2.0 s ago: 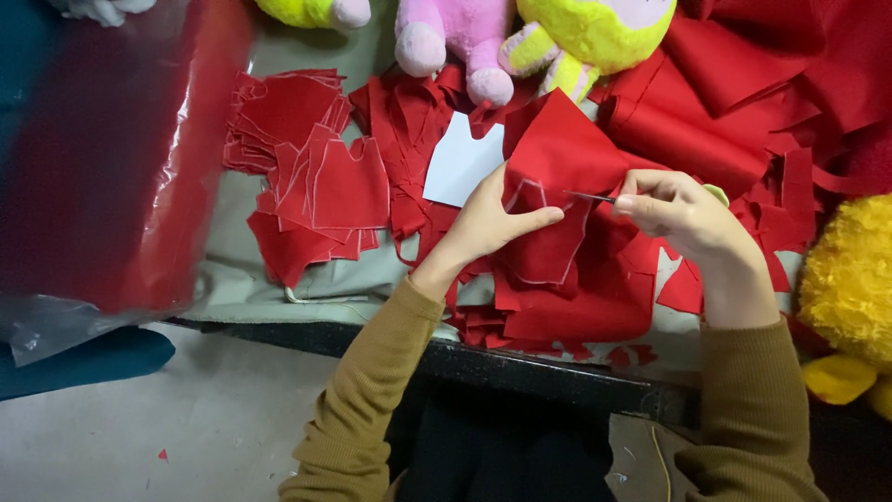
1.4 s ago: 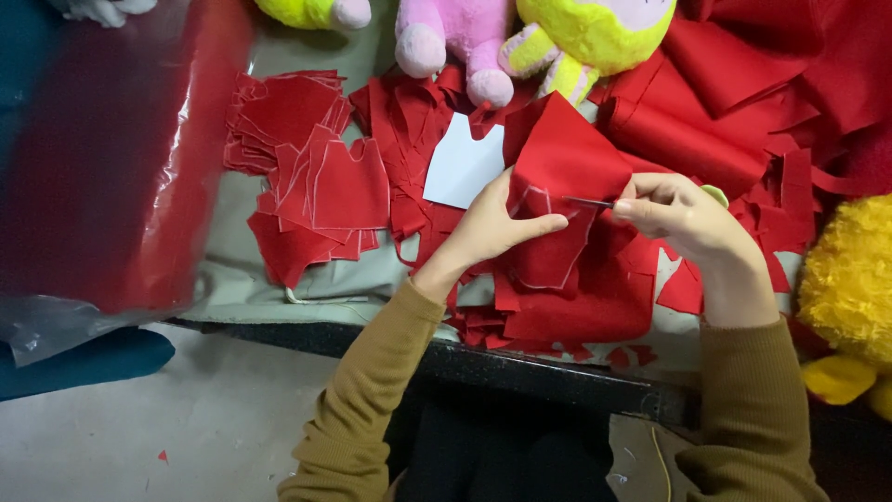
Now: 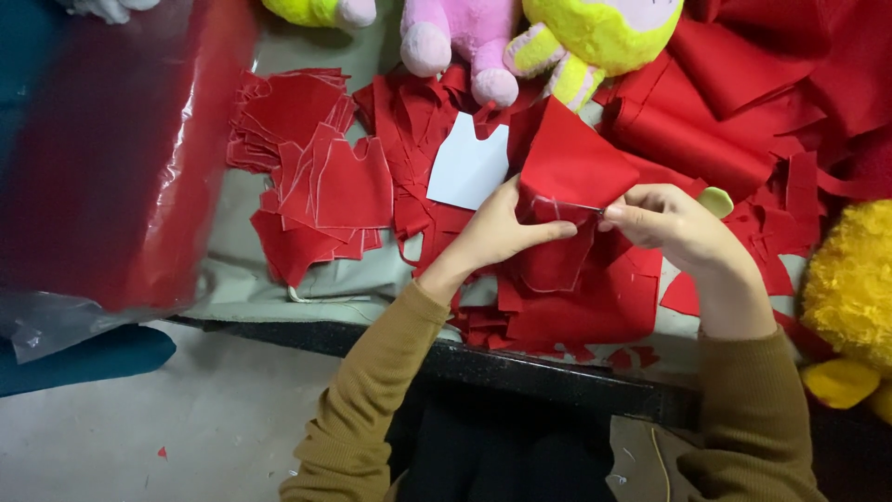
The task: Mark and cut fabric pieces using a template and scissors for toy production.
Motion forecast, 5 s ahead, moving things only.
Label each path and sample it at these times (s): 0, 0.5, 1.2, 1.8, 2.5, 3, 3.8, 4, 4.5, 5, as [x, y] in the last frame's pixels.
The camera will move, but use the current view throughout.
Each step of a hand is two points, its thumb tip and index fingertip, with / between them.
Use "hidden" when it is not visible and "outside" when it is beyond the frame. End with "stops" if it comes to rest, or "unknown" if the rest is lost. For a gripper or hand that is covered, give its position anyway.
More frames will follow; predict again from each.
small black scissors: [588, 209] [587, 207] [589, 204] [575, 217] [566, 223] [564, 221] [562, 223] [562, 222] [566, 229] [571, 231]
chalk-outlined red fabric piece: [555, 248] [554, 248] [546, 240] [545, 255] [543, 258] [541, 259] [539, 263] [540, 264] [540, 269] [539, 271]
left hand: [575, 227]/[564, 176] [577, 229]/[559, 177] [556, 203]/[524, 116] [568, 230]/[568, 163] [575, 243]/[584, 195] [574, 244]/[585, 192] [573, 253]/[584, 194] [571, 248]/[585, 192] [561, 245]/[591, 192] [562, 247]/[592, 194]
right hand: [608, 211]/[601, 228] [606, 213]/[607, 225] [606, 213]/[606, 223] [590, 224]/[600, 245] [584, 229]/[586, 239] [584, 231]/[588, 240] [579, 234]/[583, 244] [577, 232]/[587, 248] [581, 232]/[603, 253] [588, 234]/[623, 257]

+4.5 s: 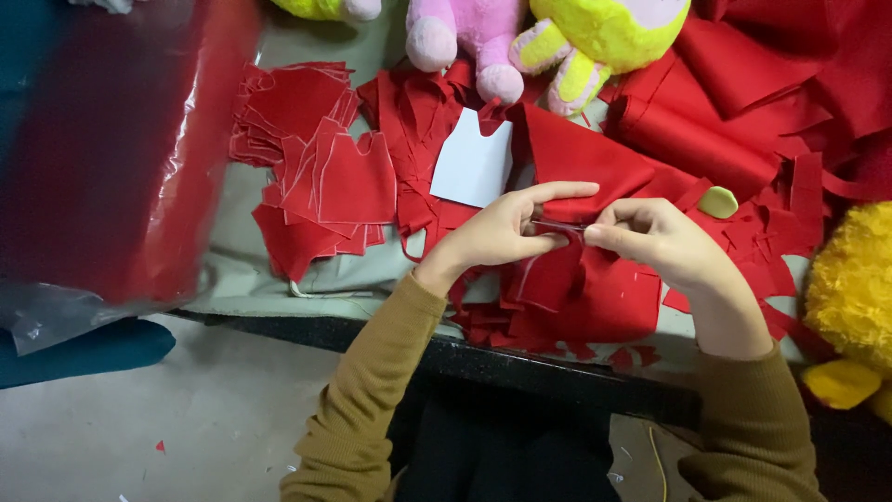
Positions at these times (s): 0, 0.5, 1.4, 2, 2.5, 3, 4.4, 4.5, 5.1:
small black scissors: [571, 227] [576, 229] [583, 230] [582, 232] [571, 232] [572, 230] [713, 190] [709, 189] [699, 200]
chalk-outlined red fabric piece: [545, 268] [544, 270] [547, 270] [547, 270] [546, 270] [544, 271] [587, 198] [586, 208] [571, 237]
plain red fabric sheet: [583, 160] [582, 160] [583, 162] [584, 160] [581, 164] [582, 165] [606, 123] stops
left hand: [566, 243]/[598, 191] [568, 246]/[598, 193] [571, 242]/[598, 188] [575, 242]/[601, 189] [578, 238]/[605, 189] [582, 241]/[608, 190] [528, 169]/[541, 141] [546, 177]/[560, 148] [569, 251]/[567, 228]
right hand: [587, 231]/[609, 252] [594, 233]/[629, 257] [601, 232]/[626, 258] [598, 235]/[626, 258] [589, 240]/[595, 252] [593, 240]/[598, 249] [640, 203]/[679, 207] [639, 203]/[678, 206] [645, 210]/[655, 196]

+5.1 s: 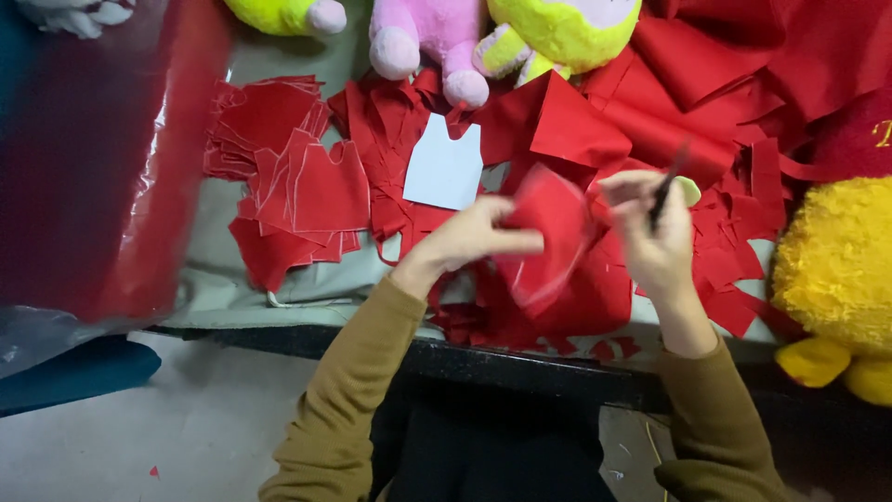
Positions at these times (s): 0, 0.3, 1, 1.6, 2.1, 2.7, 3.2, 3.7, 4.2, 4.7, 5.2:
small black scissors: [663, 191] [643, 175] [560, 224] [571, 227] [572, 228] [571, 230] [561, 226] stops
chalk-outlined red fabric piece: [545, 234] [502, 171] [480, 146] [489, 152] [496, 157] [499, 160] [500, 178] [493, 170] stops
left hand: [543, 248]/[541, 226] [493, 172]/[493, 157] [495, 179]/[480, 152] [503, 187]/[488, 153] [511, 197]/[495, 161] [511, 197]/[497, 163] [535, 208]/[522, 171] stops
right hand: [614, 204]/[623, 190] [644, 191]/[623, 215] [565, 238]/[546, 240] [574, 240]/[557, 234] [576, 241]/[559, 238] [573, 243]/[559, 242] [564, 242]/[544, 244] [569, 238]/[551, 245] [567, 239]/[555, 248] stops

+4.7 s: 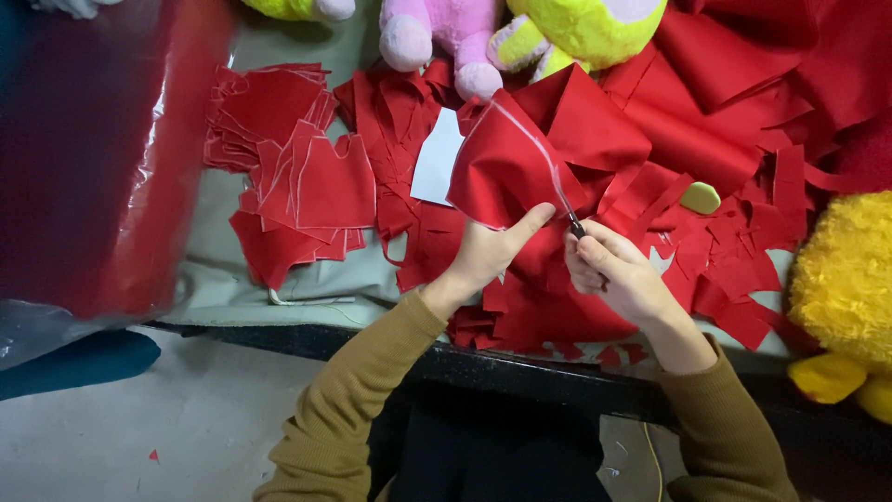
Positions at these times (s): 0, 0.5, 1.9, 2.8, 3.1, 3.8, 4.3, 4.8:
small black scissors: [574, 224] [576, 224] [578, 220] [581, 215] [579, 216] [586, 212] stops
chalk-outlined red fabric piece: [506, 166] [506, 166] [516, 175] [521, 178] [521, 179] [526, 181] [532, 182] [532, 186]
left hand: [551, 208]/[535, 169] [552, 210]/[537, 172] [562, 214]/[547, 182] [574, 224]/[554, 191] [570, 223]/[551, 189] [577, 226]/[547, 197] [584, 233]/[558, 202] [582, 237]/[560, 205]
right hand: [580, 241]/[569, 250] [582, 241]/[572, 252] [583, 238]/[576, 256] [585, 233]/[580, 252] [583, 234]/[579, 254] [590, 233]/[584, 251] [595, 231]/[585, 243] [595, 230]/[588, 242]

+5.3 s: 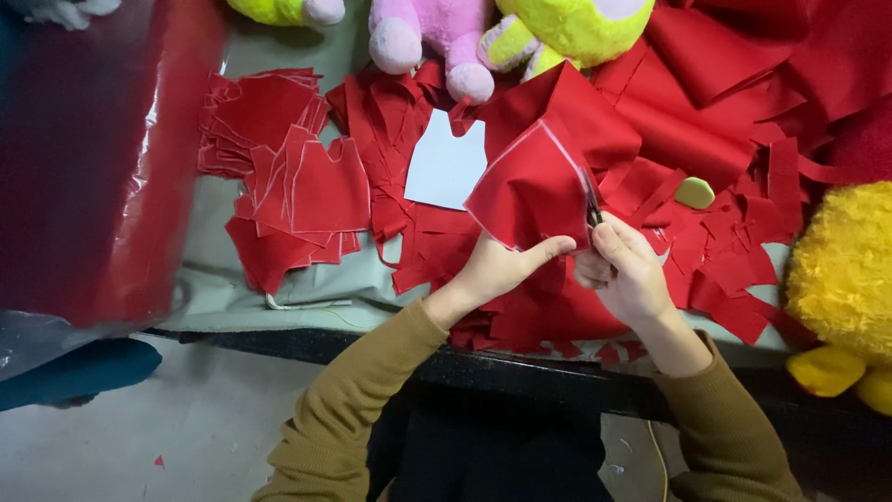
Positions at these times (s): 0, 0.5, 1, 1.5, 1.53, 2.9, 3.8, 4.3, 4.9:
small black scissors: [592, 209] [595, 210] [597, 211] [596, 211] [596, 212] [604, 208] [611, 206] stops
chalk-outlined red fabric piece: [530, 190] [532, 190] [535, 193] [538, 194] [539, 195] [548, 213] [554, 221] [558, 224] [561, 228]
left hand: [581, 240]/[557, 202] [572, 242]/[552, 202] [567, 250]/[557, 206] [568, 251]/[557, 206] [568, 253]/[557, 205] [575, 270]/[561, 224] [572, 275]/[563, 240] [575, 280]/[564, 244] [580, 288]/[570, 250]
right hand: [596, 226]/[588, 242] [600, 226]/[595, 245] [603, 227]/[595, 244] [602, 227]/[599, 247] [603, 226]/[600, 247] [605, 226]/[598, 242] [611, 222]/[597, 230] stops

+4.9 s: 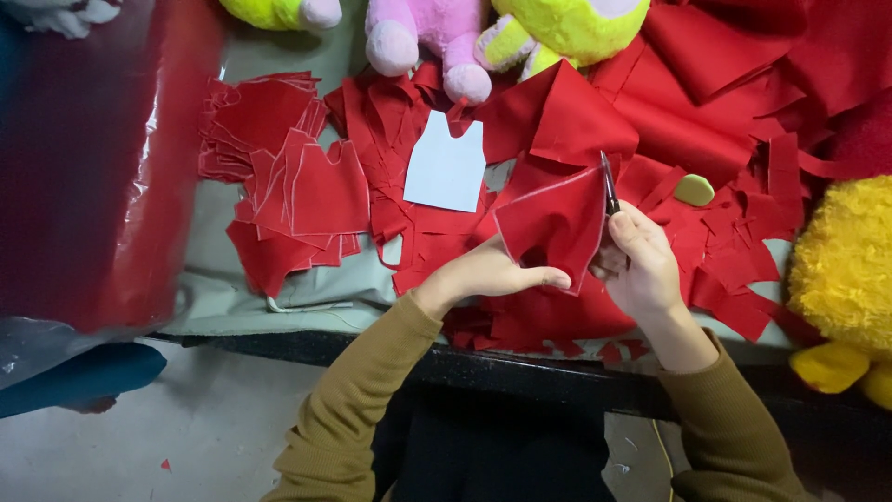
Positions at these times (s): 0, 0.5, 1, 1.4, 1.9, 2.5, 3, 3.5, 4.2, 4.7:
small black scissors: [612, 199] [632, 184] [616, 197] [591, 210] [586, 203] [642, 179] [650, 176] [603, 194] [589, 216] [624, 196]
chalk-outlined red fabric piece: [557, 226] [557, 223] [539, 188] [535, 195] [524, 224] [553, 196] [557, 196] [530, 174] [513, 252] [576, 186]
left hand: [577, 286]/[566, 248] [573, 282]/[564, 237] [554, 217]/[546, 192] [525, 174]/[526, 174] [529, 194]/[533, 170] [509, 169]/[536, 192] [523, 190]/[545, 197] [498, 165]/[494, 146] [524, 212]/[523, 155] [482, 152]/[521, 166]
right hand: [612, 215]/[599, 229] [631, 202]/[618, 221] [628, 209]/[595, 212] [600, 220]/[576, 225] [591, 219]/[575, 219] [638, 193]/[620, 178] [646, 191]/[625, 178] [614, 206]/[600, 204] [587, 235]/[580, 243] [624, 217]/[607, 204]

